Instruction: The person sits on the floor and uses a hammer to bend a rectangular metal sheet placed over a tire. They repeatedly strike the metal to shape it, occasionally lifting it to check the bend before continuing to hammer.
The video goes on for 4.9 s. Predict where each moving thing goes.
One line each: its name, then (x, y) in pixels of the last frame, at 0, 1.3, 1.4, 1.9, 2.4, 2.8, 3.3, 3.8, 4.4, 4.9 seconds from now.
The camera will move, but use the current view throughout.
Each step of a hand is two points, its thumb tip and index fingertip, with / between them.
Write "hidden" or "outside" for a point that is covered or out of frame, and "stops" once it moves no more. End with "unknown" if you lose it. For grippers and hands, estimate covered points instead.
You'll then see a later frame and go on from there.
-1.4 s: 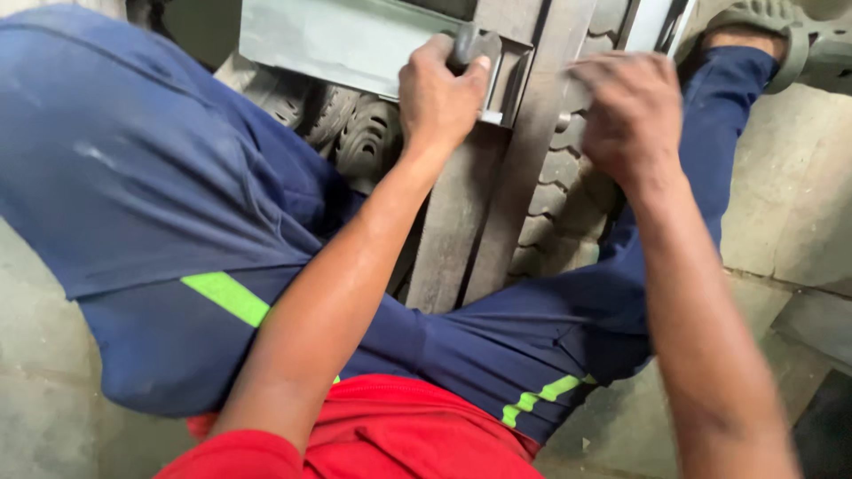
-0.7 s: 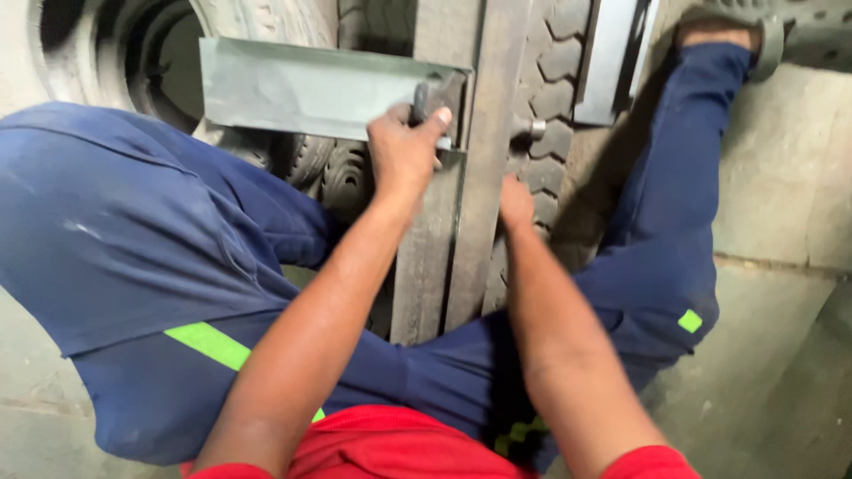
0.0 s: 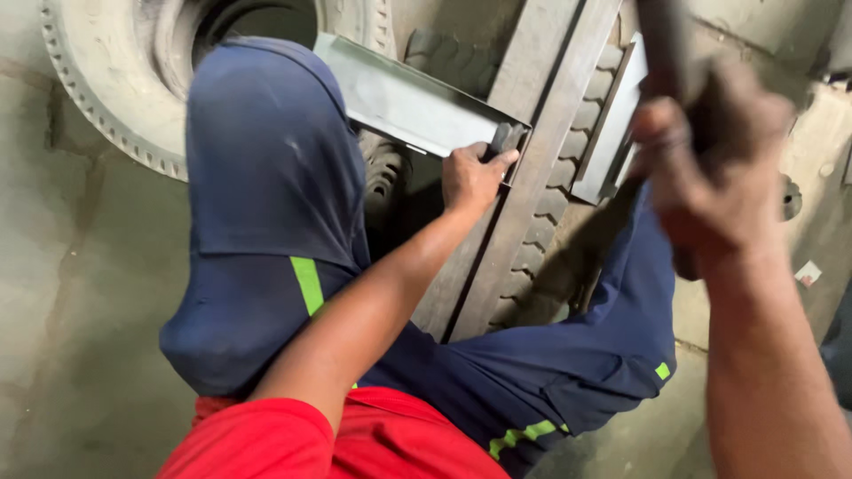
folded metal sheet: (419, 109) (415, 111) (416, 111) (434, 125) (453, 141) (601, 169) (607, 215) (528, 199) (508, 189) (499, 178)
ball-peen hammer: (668, 93) (561, 277) (552, 263) (557, 270) stops
wide steel chisel: (505, 140) (508, 131) (507, 126) (533, 139) (540, 222) (548, 210) (541, 216) (546, 229) (558, 244) (558, 244)
left hand: (520, 148)/(495, 156) (504, 148)/(490, 96) (501, 145)/(496, 98) (548, 171)/(534, 126) (501, 191)/(489, 152) (691, 149)/(645, 134) (736, 183)/(684, 158) (652, 186)/(598, 155) (574, 186)/(536, 159) (537, 169)/(490, 142)
right hand: (644, 128)/(651, 128) (572, 233)/(557, 245) (560, 229)/(552, 242) (613, 206)/(580, 190) (544, 219)/(542, 218) (542, 212)/(540, 217) (549, 209)/(541, 209) (575, 194)/(561, 195) (628, 223)/(603, 211) (625, 205)/(597, 198)

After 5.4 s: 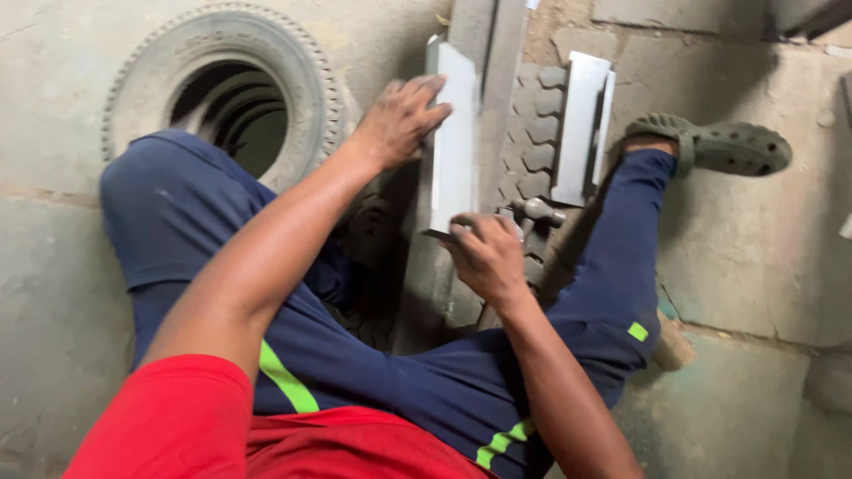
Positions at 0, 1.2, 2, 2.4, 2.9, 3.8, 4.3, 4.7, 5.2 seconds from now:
folded metal sheet: (453, 140) (701, 291) (689, 208) stops
folded metal sheet: (583, 128) (583, 128) (583, 128) (573, 139) (620, 90) (468, 161) (481, 136) (351, 180) (411, 159)
left hand: (414, 141)/(443, 102) (479, 235)/(480, 220) (486, 233)/(487, 222) (486, 230)/(486, 218) (490, 222)/(484, 217) (392, 185)/(406, 191) (410, 191)/(409, 163) (327, 178)/(323, 149) (380, 150)/(356, 114)
right hand: (449, 243)/(454, 230) (675, 346)/(666, 332) (716, 234)/(710, 238) (560, 159)/(578, 162) (614, 133)/(611, 125) (430, 230)/(417, 225) (442, 224)/(429, 219) (390, 233)/(410, 194) (450, 208)/(435, 200)

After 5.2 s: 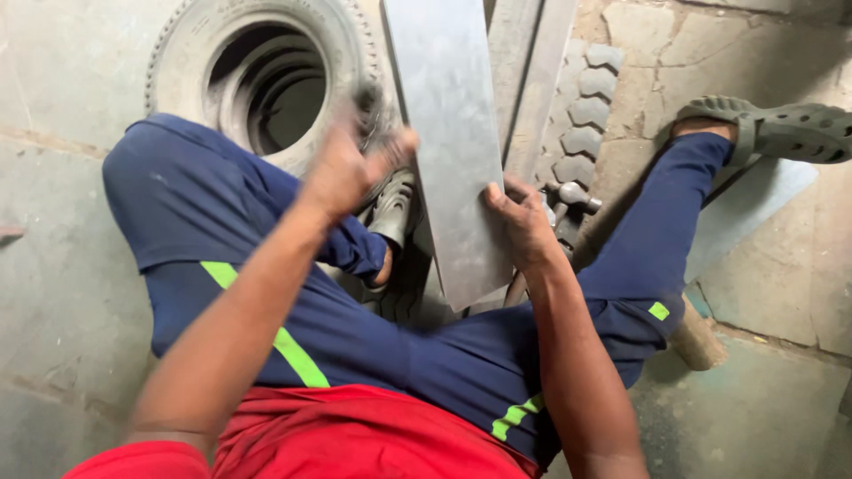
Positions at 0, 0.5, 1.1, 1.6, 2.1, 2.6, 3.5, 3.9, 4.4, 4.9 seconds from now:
folded metal sheet: (450, 140) (318, 133) (290, 89) (386, 136) (383, 136) (384, 140) (419, 163) (420, 163) (412, 164) (412, 164)
left hand: (418, 131)/(397, 92) (268, 96)/(287, 72) (271, 105)/(292, 79) (372, 138)/(389, 130) (365, 152)/(372, 146) (366, 156)/(374, 151) (402, 174)/(400, 174) (402, 176)/(399, 175) (403, 199)/(410, 216) (483, 259)/(466, 257)
right hand: (485, 192)/(471, 182) (523, 176)/(508, 167) (503, 193)/(489, 172) (511, 176)/(506, 166) (523, 177)/(528, 156) (521, 177)/(523, 160) (514, 176)/(529, 166) (515, 170)/(523, 169) (550, 206)/(560, 213) (526, 216)/(549, 224)

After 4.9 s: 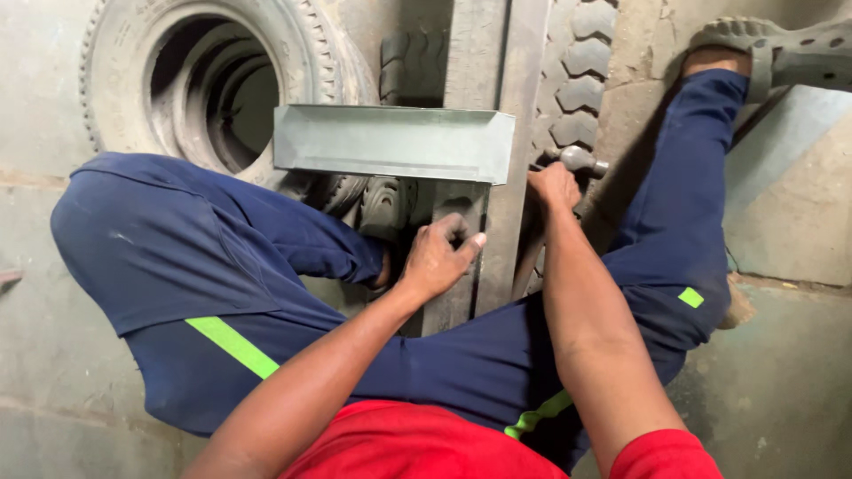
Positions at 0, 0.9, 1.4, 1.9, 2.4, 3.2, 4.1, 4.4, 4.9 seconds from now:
folded metal sheet: (394, 142) (394, 142) (382, 153) (381, 152) (383, 151) (379, 152) (375, 151) (375, 157) (366, 152)
ball-peen hammer: (542, 224) (542, 224) (542, 224) (542, 224) (548, 218) (543, 216) (558, 217) (640, 166) (640, 214)
wide steel chisel: (538, 168) (427, 218) (464, 150) (468, 155) (467, 153) (468, 156) (464, 154) (466, 159) (461, 150)
left hand: (482, 239)/(464, 239) (447, 227)/(459, 200) (479, 172)/(477, 127) (480, 174)/(486, 122) (489, 171)/(486, 121) (483, 173)/(481, 126) (482, 174)/(478, 125) (484, 177)/(480, 127) (481, 168)/(474, 121)
right hand: (524, 170)/(551, 174) (480, 202)/(475, 197) (492, 172)/(501, 159) (490, 169)/(501, 155) (549, 182)/(567, 186) (542, 197)/(554, 202) (575, 170)/(577, 180) (667, 133)/(670, 131) (681, 193)/(702, 158)

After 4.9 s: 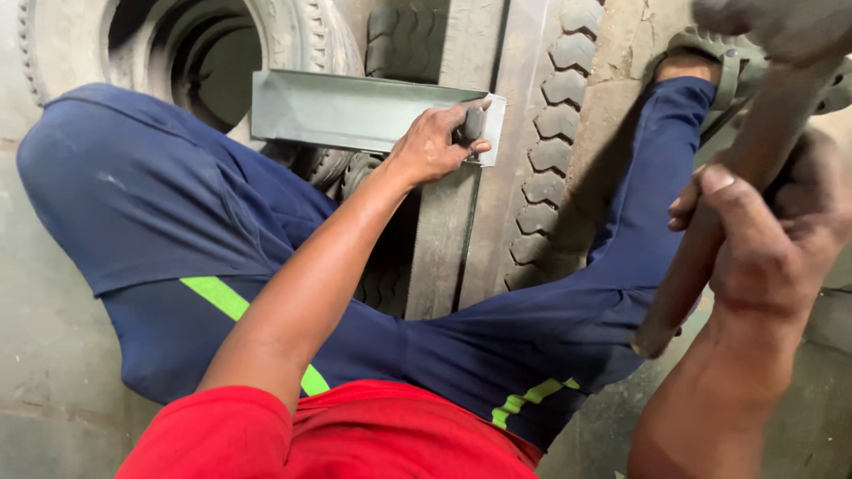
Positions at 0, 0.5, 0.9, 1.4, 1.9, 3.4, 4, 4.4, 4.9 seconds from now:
folded metal sheet: (377, 116) (371, 117) (371, 117) (371, 117) (357, 118) (405, 132) (426, 115) (427, 103) (432, 103)
ball-peen hammer: (739, 166) (651, 171) (621, 170) (608, 159) (500, 168) (541, 167) stops
wide steel chisel: (473, 125) (471, 127) (471, 129) (473, 130) (465, 151) (502, 131) (521, 116) (519, 106) (524, 108)
wooden mallet: hidden hidden hidden hidden hidden (685, 295) (792, 338) (610, 135) (674, 140)
left hand: (491, 145)/(488, 97) (489, 148)/(486, 99) (490, 149)/(487, 100) (490, 153)/(488, 102) (488, 157)/(482, 119) (496, 137)/(484, 110) (519, 108)/(500, 93) (522, 97)/(504, 84) (526, 98)/(509, 86)
right hand: (721, 169)/(740, 138) (640, 187)/(663, 140) (612, 197)/(635, 143) (601, 184)/(627, 124) (536, 205)/(559, 184) (710, 294)/(706, 293) (813, 315)/(805, 313) (615, 208)/(619, 200) (611, 198)/(621, 187)

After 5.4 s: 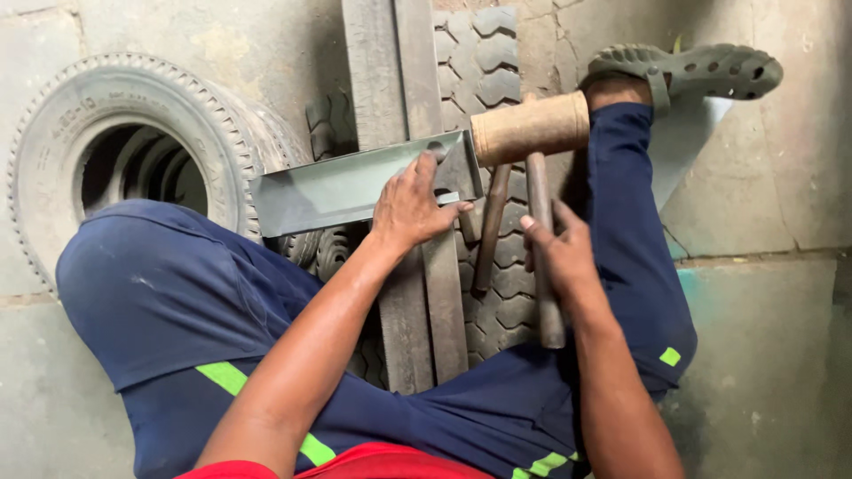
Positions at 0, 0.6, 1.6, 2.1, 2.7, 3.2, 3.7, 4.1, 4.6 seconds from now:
folded metal sheet: (365, 185) (363, 181) (355, 198) (361, 201) (361, 202) (351, 201) (353, 200) (352, 193) (346, 182)
wide steel chisel: (450, 165) (449, 153) (439, 162) (446, 165) (443, 170) (439, 170) (437, 169) (439, 162) (433, 157)
wooden mallet: (530, 133) (543, 159) (529, 151) (588, 136) (582, 125) (526, 139) (567, 121) (579, 121) (524, 149)
left hand: (469, 207)/(433, 155) (472, 190)/(431, 143) (444, 175)/(429, 146) (445, 180)/(428, 153) (442, 184)/(431, 154) (466, 213)/(422, 149) (453, 207)/(418, 151) (451, 200)/(421, 145) (444, 195)/(419, 141)
right hand: (529, 221)/(544, 196) (546, 250)/(559, 234) (547, 230)/(574, 199) (546, 228)/(561, 207) (552, 221)/(570, 199) (529, 228)/(548, 198) (547, 218)/(567, 193) (548, 229)/(570, 199) (534, 242)/(559, 216)

